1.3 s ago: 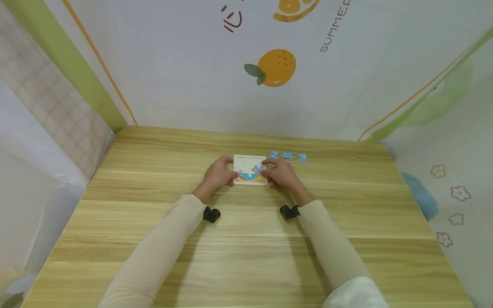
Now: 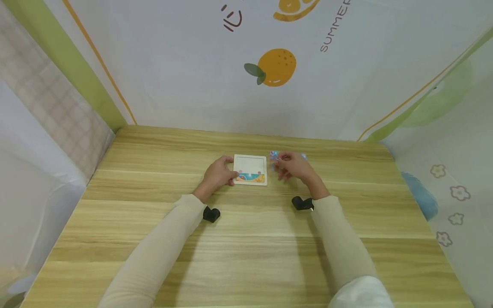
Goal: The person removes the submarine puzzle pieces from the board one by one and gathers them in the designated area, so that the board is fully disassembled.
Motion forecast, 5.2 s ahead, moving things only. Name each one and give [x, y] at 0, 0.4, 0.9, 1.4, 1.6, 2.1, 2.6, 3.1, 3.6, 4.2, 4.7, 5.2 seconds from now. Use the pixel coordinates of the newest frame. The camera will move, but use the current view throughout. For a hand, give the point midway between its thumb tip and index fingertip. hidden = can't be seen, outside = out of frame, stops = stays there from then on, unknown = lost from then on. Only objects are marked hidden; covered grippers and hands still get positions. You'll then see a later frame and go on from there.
purple and blue puzzle piece: [274, 158] [299, 156] [305, 162] [304, 167] stops
right hand: [273, 162] [292, 156] [306, 161] [304, 166] [304, 167] [304, 167] [295, 160] [268, 162] [249, 168] [238, 176] stops

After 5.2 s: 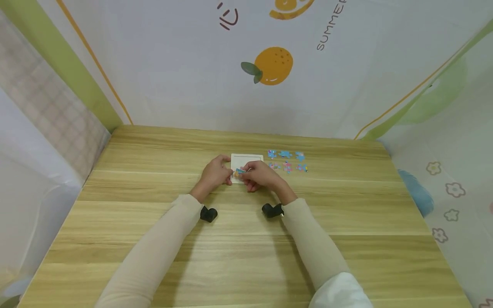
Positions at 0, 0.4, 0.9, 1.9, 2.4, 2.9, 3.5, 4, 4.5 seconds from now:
blue and orange corner puzzle piece: [240, 173] [256, 169] [273, 175] [274, 179] hidden hidden hidden hidden hidden
right hand: [237, 176] [253, 171] [269, 175] [272, 180] [266, 175] [252, 175] [246, 177] stops

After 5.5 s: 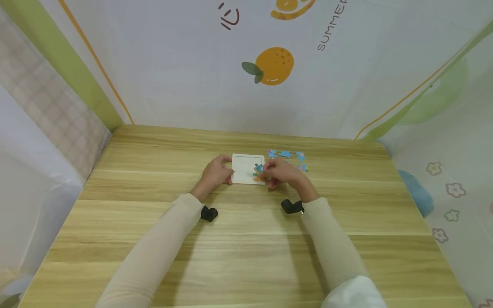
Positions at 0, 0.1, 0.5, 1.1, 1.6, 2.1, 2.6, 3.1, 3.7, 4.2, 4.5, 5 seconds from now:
turquoise edge puzzle piece: [259, 169] [263, 169] [280, 170] [290, 180] [289, 179] [289, 180] hidden hidden hidden hidden [289, 180] [289, 180]
mostly orange corner puzzle piece: [258, 178] [258, 178] [258, 178] [258, 178] [258, 178] [258, 178] [258, 178] [258, 177] [257, 176] [270, 170] [288, 170] [304, 179]
right hand: [258, 175] [262, 174] [280, 171] [291, 179] [289, 179] [288, 178] [273, 173] [256, 176] [256, 177] [269, 169] [284, 168] [301, 175]

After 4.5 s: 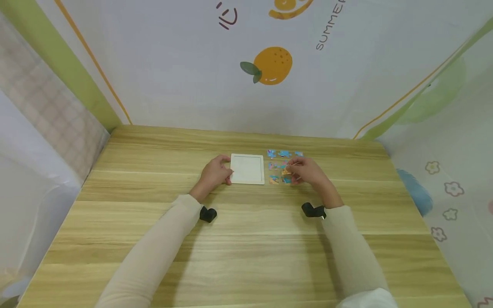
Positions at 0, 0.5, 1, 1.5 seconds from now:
mostly orange corner puzzle piece: [287, 170] [303, 179] stops
right hand: [283, 167] [300, 174] [303, 178] [302, 179]

